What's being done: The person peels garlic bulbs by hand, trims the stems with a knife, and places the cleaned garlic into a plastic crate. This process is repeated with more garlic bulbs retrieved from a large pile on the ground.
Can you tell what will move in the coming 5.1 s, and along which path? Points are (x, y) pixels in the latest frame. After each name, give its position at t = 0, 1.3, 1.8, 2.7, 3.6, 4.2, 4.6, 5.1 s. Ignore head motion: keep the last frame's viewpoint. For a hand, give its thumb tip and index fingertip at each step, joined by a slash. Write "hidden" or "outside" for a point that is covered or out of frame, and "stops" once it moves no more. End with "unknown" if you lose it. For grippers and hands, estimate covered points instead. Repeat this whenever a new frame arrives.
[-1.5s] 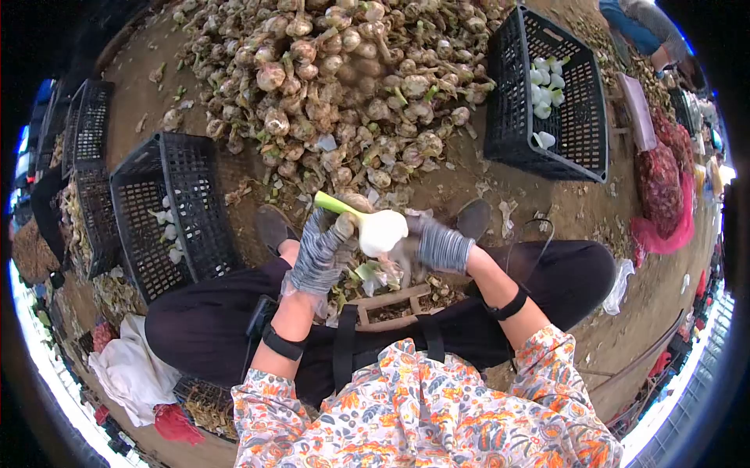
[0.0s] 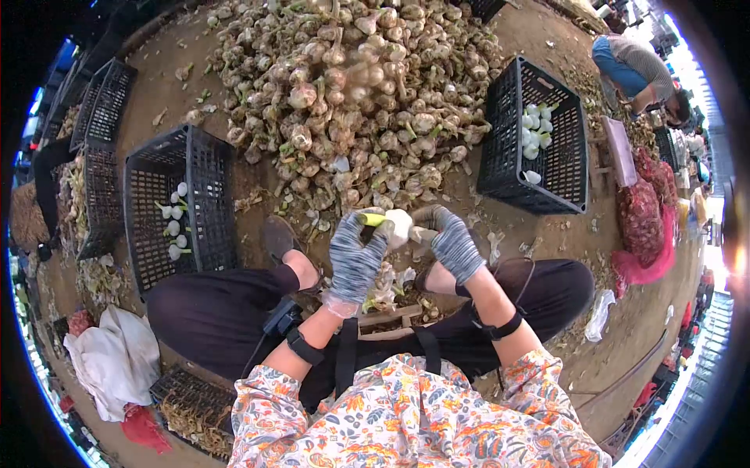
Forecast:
garlic bulb with green stem: (395, 227) (405, 241) (443, 225) (460, 35) (406, 6) stops
left hand: (385, 225)/(379, 217) (426, 267)/(417, 224) (445, 246)/(423, 195) (452, 42)/(448, 20) (409, 17)/outside (399, 14)/(404, 4) (401, 12)/(404, 4) (408, 14)/(406, 0)
right hand: (412, 232)/(414, 219) (429, 261)/(433, 224) (463, 216)/(466, 197) (471, 22)/(468, 27) outside outside outside outside

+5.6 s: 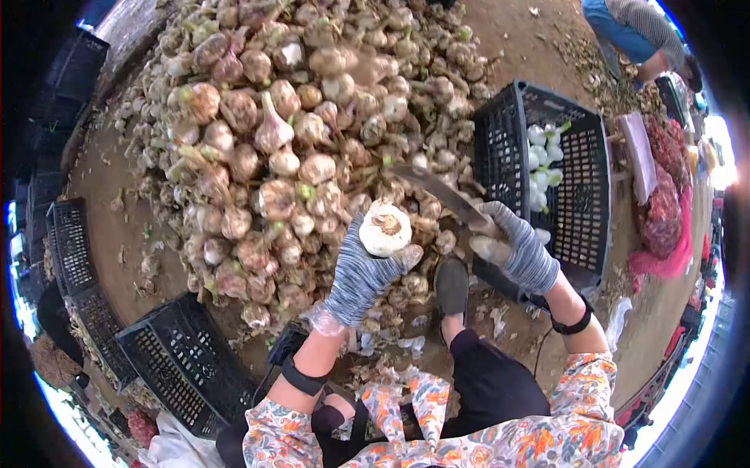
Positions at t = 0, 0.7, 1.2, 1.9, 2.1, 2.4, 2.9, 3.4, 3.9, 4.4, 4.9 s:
garlic bulb with green stem: (384, 230) (389, 303) (383, 308) (376, 338) (364, 328) (374, 319) (367, 314) (379, 322) (400, 325) (370, 332) (388, 325)
knife: (451, 201) (398, 321) (384, 323) (409, 296) (409, 292) (380, 328) (391, 324) (431, 287) (417, 305) (487, 242) (471, 15)
left hand: (417, 253)/(384, 211) (410, 332)/(400, 309) (404, 335)/(391, 310) (400, 343)/(375, 315) (388, 338)/(365, 317) (401, 341)/(370, 312) (389, 326)/(371, 304) (403, 341)/(383, 314) (407, 345)/(416, 335) (395, 348)/(391, 333) (413, 343)/(404, 324)
right hand: (476, 245)/(475, 218) (429, 321)/(427, 308) (423, 325)/(418, 314) (441, 300)/(440, 293) (436, 308)/(433, 294) (415, 326)/(416, 319) (422, 324)/(416, 310) (457, 300)/(460, 286) (432, 314)/(432, 298) (469, 225)/(471, 192) (475, 32)/(473, 40)

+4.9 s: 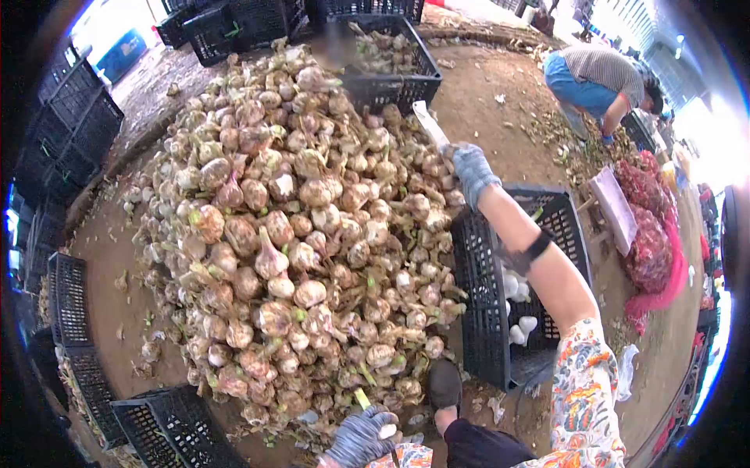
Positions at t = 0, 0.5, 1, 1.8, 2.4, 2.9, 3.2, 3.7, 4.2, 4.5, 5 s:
garlic bulb with green stem: (380, 424) (378, 399) (397, 404) hidden hidden hidden hidden hidden hidden hidden hidden
garlic bulb with green stem: hidden hidden hidden (406, 381) (406, 381) (416, 456) outside outside outside outside outside
left hand: (404, 437)/(395, 422) (394, 409)/(386, 385) (367, 405)/(398, 391) (398, 434)/(394, 426) (413, 400)/(406, 375) outside unknown
right hand: (441, 149)/(440, 157) (424, 91)/(418, 101) (412, 433)/(399, 388) (495, 411)/(499, 403) (414, 378)/(421, 380) (449, 466)/(433, 461) unknown

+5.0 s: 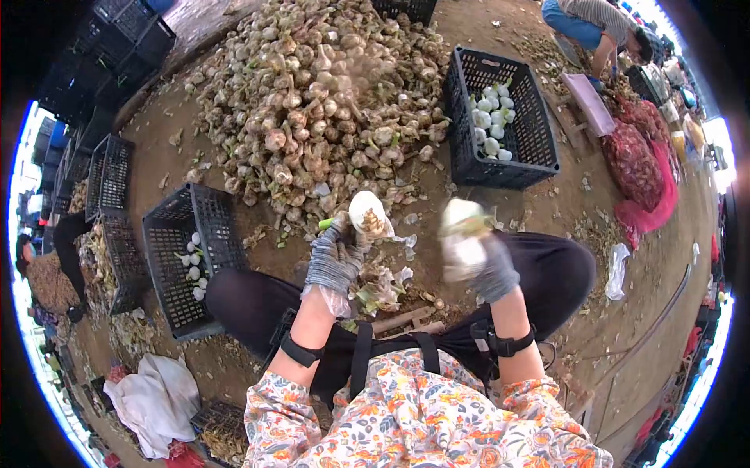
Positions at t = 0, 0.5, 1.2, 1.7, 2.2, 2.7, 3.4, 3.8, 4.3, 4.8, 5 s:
garlic bulb with green stem: (369, 215) (382, 224) (494, 116) hidden hidden hidden hidden hidden hidden hidden hidden
garlic bulb with green stem: hidden hidden hidden (392, 191) (398, 221) (390, 223) (397, 235) (400, 235) (391, 232) (402, 243) (403, 245)
left hand: (337, 217)/(343, 214) (358, 223)/(360, 223) (404, 276)/(394, 270) (385, 232)/(371, 214) (403, 242)/(388, 207) (369, 214)/(395, 212) (381, 224)/(402, 227) (396, 234)/(395, 223) (367, 217)/(398, 221) (387, 236)/(398, 234) (392, 246)/(394, 243)
right hand: (484, 231)/(464, 225) (444, 203)/(441, 196) (440, 164)/(435, 163) (403, 185)/(403, 184) (411, 215)/(411, 209) (412, 239)/(411, 222) (418, 237)/(415, 223) (418, 240)/(418, 235) (452, 225)/(450, 222) (418, 236)/(420, 227) (417, 242)/(421, 231)

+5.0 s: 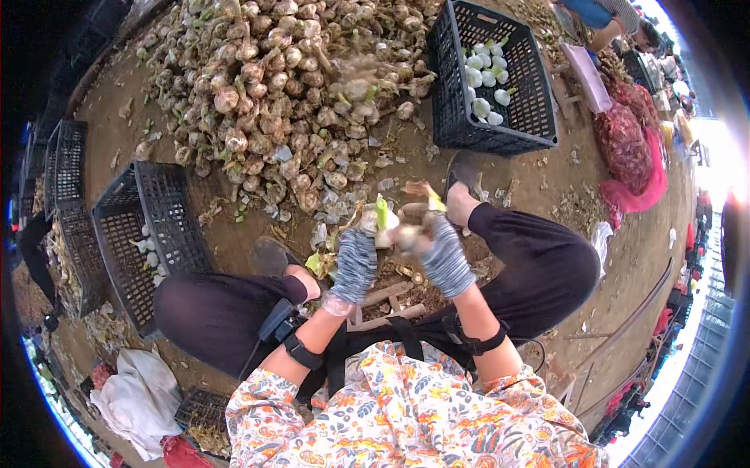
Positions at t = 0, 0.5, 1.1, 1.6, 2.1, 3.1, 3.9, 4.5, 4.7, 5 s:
garlic bulb with green stem: (382, 226) (394, 239) (405, 223) (399, 211) (383, 210) hidden hidden hidden hidden hidden
garlic bulb with green stem: hidden hidden hidden hidden hidden (351, 177) (381, 223) (391, 229) (393, 233) (374, 239)
left hand: (369, 228)/(371, 223) (374, 212)/(392, 215) (398, 233)/(394, 206) (381, 220)/(383, 203) (353, 203)/(369, 199) (344, 213)/(326, 202) (397, 248)/(374, 205) (391, 245)/(384, 210) (390, 244)/(389, 214) (357, 215)/(380, 218)
right hand: (403, 230)/(408, 215) (412, 227)/(405, 211) (442, 208)/(442, 196) (431, 219)/(430, 211) (404, 219)/(408, 188) (366, 169)/(367, 166) (401, 220)/(399, 202) (411, 223)/(410, 212) (414, 232)/(413, 217) (405, 256)/(404, 237)

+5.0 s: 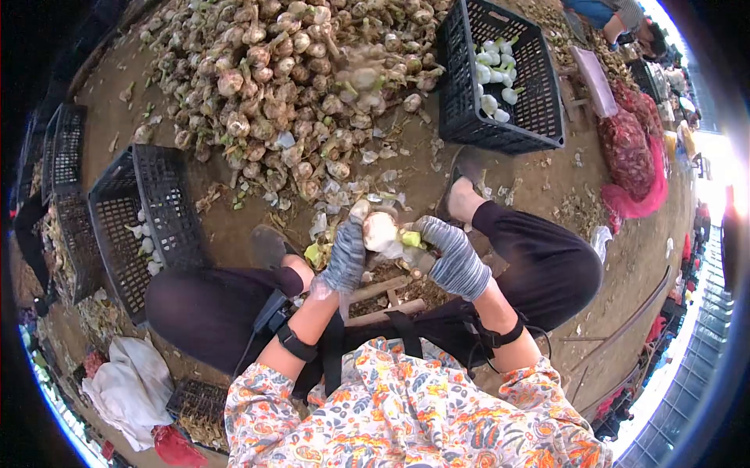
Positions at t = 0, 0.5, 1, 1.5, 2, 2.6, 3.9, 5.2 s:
garlic bulb with green stem: (380, 230) (385, 215) (382, 223) (381, 217) (379, 212) (292, 216) hidden hidden
garlic bulb with green stem: hidden hidden hidden hidden hidden hidden (353, 202) (362, 216)
left hand: (362, 205)/(385, 209) (377, 222)/(372, 202) (360, 197)/(368, 198) (372, 208)/(367, 202) (353, 208)/(373, 198) (277, 214)/(290, 206) (363, 230)/(341, 175) (358, 212)/(348, 201)
right hand: (412, 249)/(411, 230) (388, 238)/(398, 218) (410, 237)/(409, 229) (396, 244)/(395, 223) (403, 259)/(404, 241) (375, 199)/(376, 195) (379, 185)/(377, 180) (383, 216)/(379, 193)

